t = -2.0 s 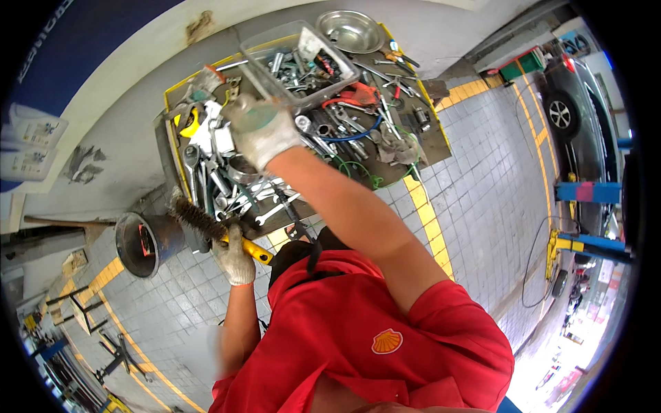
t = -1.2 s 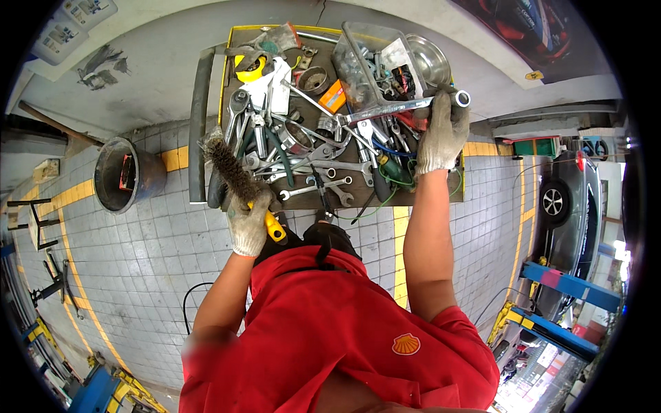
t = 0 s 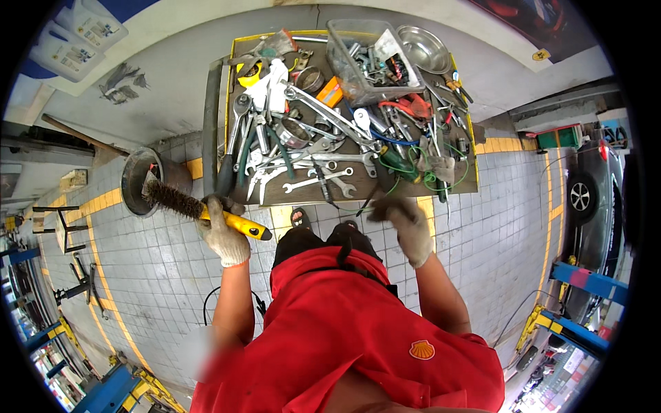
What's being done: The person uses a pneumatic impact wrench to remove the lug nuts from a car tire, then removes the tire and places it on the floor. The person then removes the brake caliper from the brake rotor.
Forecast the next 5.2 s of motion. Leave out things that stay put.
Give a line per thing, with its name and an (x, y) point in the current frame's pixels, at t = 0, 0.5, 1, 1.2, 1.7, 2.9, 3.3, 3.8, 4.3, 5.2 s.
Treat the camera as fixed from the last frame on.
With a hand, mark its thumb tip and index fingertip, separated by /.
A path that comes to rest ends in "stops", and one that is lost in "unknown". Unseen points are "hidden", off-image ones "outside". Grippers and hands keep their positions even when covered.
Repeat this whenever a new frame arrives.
yellow-handled wire brush: (207, 212) (256, 255) (283, 280) (282, 287) (260, 291) (273, 288) (284, 291) (284, 284) (283, 282) (272, 277)
yellow drawer with green socket set: hidden (358, 198) (352, 188) (350, 184) (358, 224) (352, 234) stops
slim combination wrench: hidden hidden hidden hidden (430, 204) (438, 228) (400, 249) (334, 292) (313, 283) (277, 268)
left hand: (212, 198)/(216, 199) (256, 242)/(256, 239) (280, 272)/(283, 268) (281, 279)/(285, 273) (258, 284)/(261, 280) (281, 286)/(281, 282) (296, 293)/(293, 284) (297, 287)/(297, 278) (295, 283)/(295, 277) (285, 274)/(271, 258)
right hand: (388, 211)/(378, 203) (393, 198)/(388, 190) (396, 184)/(386, 181) (396, 176)/(388, 177) (401, 242)/(396, 251) (438, 253)/(443, 248) (400, 286)/(403, 273) (354, 294)/(352, 282) (381, 271)/(381, 264) (354, 148)/(357, 139)

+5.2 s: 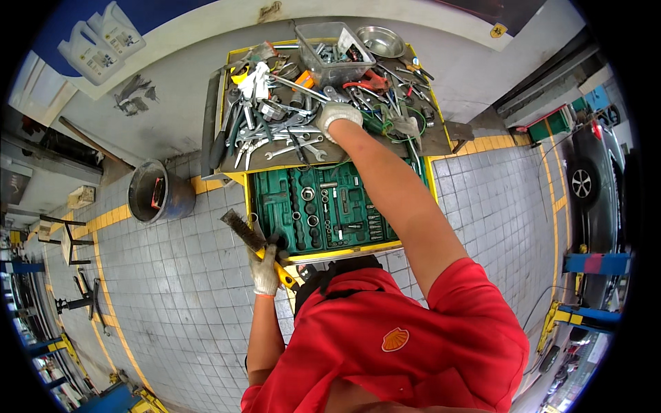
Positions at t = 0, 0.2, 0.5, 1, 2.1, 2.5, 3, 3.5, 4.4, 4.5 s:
yellow-handled wire brush: (260, 251) (259, 252) (268, 249) (257, 248) (246, 222) stops
slim combination wrench: (266, 245) (266, 243) (269, 233) (263, 242) (245, 216) stops
chrome socket: hidden hidden (285, 232) (275, 254) hidden hidden hidden hidden hidden hidden
long black-handled screwdriver: hidden hidden hidden (330, 111) (305, 116) (297, 117) (302, 114) (295, 115) stops
green test light with wire: (365, 127) (365, 127) (365, 127) (365, 127) hidden hidden hidden (341, 122) (344, 126) (344, 126)
left hand: (273, 247)/(260, 233) (271, 247)/(261, 236) (278, 245)/(269, 234) (267, 244)/(257, 232) (255, 212)/(240, 209) (259, 210)/(242, 207) (258, 211)/(242, 207) (253, 209)/(237, 206) (259, 214)/(241, 212) (260, 214)/(241, 211)
right hand: (328, 127)/(331, 121) (315, 125)/(331, 123) (293, 240)/(299, 230) (330, 248)/(326, 238) (340, 133)/(338, 122) (343, 157)/(337, 134) (339, 124)/(334, 100) (353, 147)/(356, 116) (408, 125)/(403, 106) (410, 122)/(406, 104)

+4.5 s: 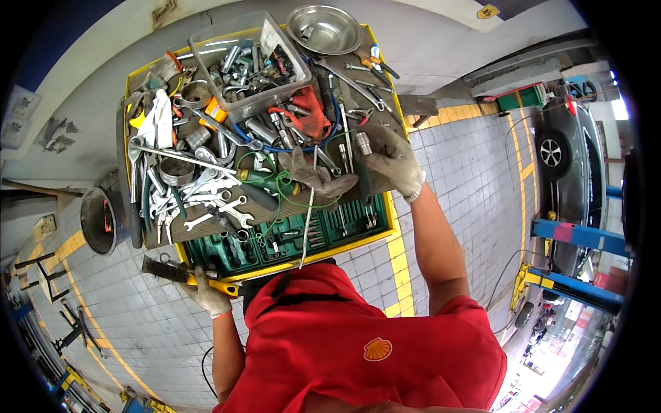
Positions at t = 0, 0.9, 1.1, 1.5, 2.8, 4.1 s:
yellow-handled wire brush: (192, 279) (192, 291) (195, 288) (187, 290) (200, 321) (204, 334)
slim combination wrench: (190, 268) (203, 289) (206, 282) (192, 280) (205, 314) (209, 330)
chrome socket: hidden (199, 286) (207, 282) (202, 286) (205, 310) (211, 327)
chrome socket: (364, 144) (225, 272) (185, 275) (192, 274) hidden hidden
left hand: (201, 269)/(183, 265) (176, 280)/(184, 265) (180, 271)/(194, 251) (185, 281)/(182, 261) (192, 305)/(190, 300) (199, 323)/(199, 321)
right hand: (363, 160)/(359, 127) (234, 279)/(215, 261) (211, 284)/(189, 265) (230, 311)/(205, 296) (312, 178)/(304, 178) (312, 218)/(309, 216)

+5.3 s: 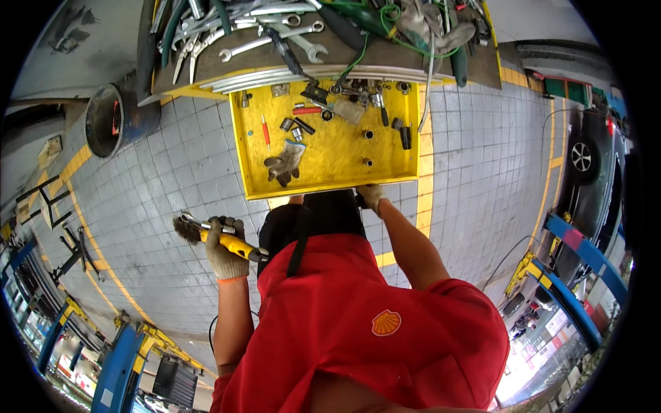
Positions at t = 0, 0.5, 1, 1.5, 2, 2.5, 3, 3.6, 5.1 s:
yellow-handled wire brush: (215, 239) (212, 245) (211, 245) (212, 246) (214, 247) (216, 257) (219, 244) (262, 209) (173, 254)
slim combination wrench: (224, 233) (219, 241) (217, 240) (219, 240) (222, 243) (222, 252) (225, 239) (271, 201) (181, 246)
chrome socket: (227, 229) (221, 236) (219, 236) (221, 235) (224, 238) (225, 248) (233, 239) hidden hidden
large dark impact socket: (287, 124) (287, 124) (287, 124) (287, 124) (287, 124) (281, 140) (273, 167) (275, 180) (186, 231)
left hand: (215, 223)/(215, 221) (211, 230)/(211, 230) (208, 229)/(209, 231) (211, 230)/(210, 230) (214, 232)/(214, 231) (212, 242)/(215, 241) (221, 233)/(221, 227) (269, 200)/(277, 181) (167, 241)/(173, 233)
right hand: (354, 182)/(355, 187) (370, 172)/(376, 166) (362, 165)/(368, 159) (368, 149)/(378, 142) (356, 136)/(369, 121) (294, 141)/(286, 124) (273, 153)/(260, 162) (285, 196)/(282, 175) (374, 182)/(384, 165)

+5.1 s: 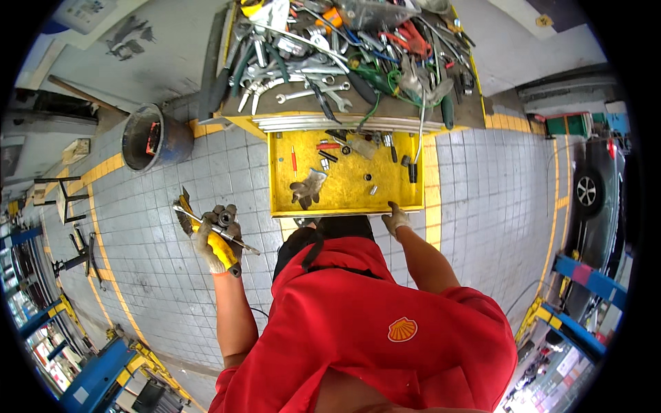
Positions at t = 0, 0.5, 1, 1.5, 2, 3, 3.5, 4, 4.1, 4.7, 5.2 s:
yellow-handled wire brush: (208, 235) (202, 212) (163, 116) (195, 90) (199, 85) (197, 89) (192, 89) (187, 89) (194, 91) stops
clear plastic box of bolts: (374, 8) (374, 8) (374, 8) (374, 8) (374, 8) (374, 8) outside outside outside outside outside
slim combination wrench: (217, 230) (213, 202) (171, 109) (205, 86) (208, 82) (207, 88) hidden hidden hidden (205, 90) (205, 86)
yellow drawer with loose sockets: (346, 172) (343, 153) hidden hidden hidden hidden hidden hidden hidden hidden hidden
large dark impact socket: (224, 218) (216, 186) (182, 95) (226, 92) (230, 88) (227, 94) hidden hidden hidden (219, 93) (217, 92)
round metal oil filter cap wrench: (292, 44) (292, 44) (292, 44) (292, 44) (292, 44) (317, 30) (308, 37) stops
left hand: (206, 224)/(213, 218) (199, 195)/(208, 184) (160, 97)/(170, 88) (204, 82)/(214, 77) (209, 75)/(222, 70) (208, 79)/(218, 79) (225, 71)/(234, 71) (194, 75)/(203, 74) (204, 74)/(219, 73) stops
right hand: (383, 216)/(392, 202) (381, 179)/(382, 175) (378, 186)/(374, 180) (276, 133)/(278, 113) (273, 83)/(275, 54) (293, 68)/(297, 46) (384, 8)/(397, 16) (390, 7)/(397, 3) (394, 3)/outside outside (304, 6)/(304, 10)

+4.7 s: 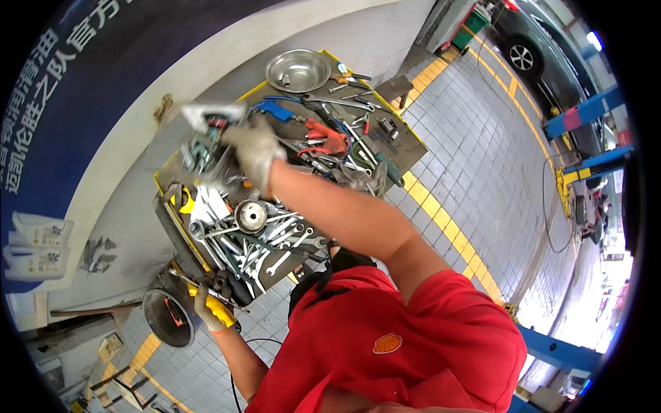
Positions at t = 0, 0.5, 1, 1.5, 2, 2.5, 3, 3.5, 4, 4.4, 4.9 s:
yellow-handled wire brush: (205, 298) (206, 299) (203, 299) (203, 297) (205, 297) (206, 296) (208, 299) (207, 294) (210, 311) (265, 313) (213, 406)
clear plastic box of bolts: (207, 142) (197, 188) stops
slim combination wrench: (210, 291) (209, 291) (208, 291) (209, 291) (210, 289) (211, 289) (212, 290) (212, 288) (216, 305) (274, 304) (213, 391)
large dark impact socket: (220, 283) (219, 285) (218, 284) (219, 284) (221, 281) (220, 282) (222, 282) (222, 279) (238, 304) (294, 298) (205, 378)
dirty grey work glove: (362, 180) (362, 180) (354, 179) (347, 180) (348, 178) (353, 182) (357, 169) (352, 175) stops
thin bent metal rod: (378, 212) (378, 212) (378, 212) (378, 212) (378, 212) (370, 220) (374, 189) (364, 199) stops
left hand: (200, 286)/(208, 275) (201, 288)/(209, 277) (202, 289)/(207, 279) (199, 288)/(208, 278) (201, 285)/(210, 273) (202, 284)/(209, 275) (203, 284)/(209, 276) (202, 284)/(208, 276) (214, 312)/(222, 306) (267, 304)/(273, 296) (197, 399)/(188, 377)
right hand: (224, 133)/(231, 117) (229, 193)/(228, 186) (359, 168)/(365, 144) (350, 175)/(353, 156) (355, 171)/(355, 158) (352, 187)/(357, 167) (370, 152)/(371, 145) (363, 168)/(365, 146) (436, 220)/(442, 207) (454, 209)/(454, 200) (387, 170)/(375, 159)

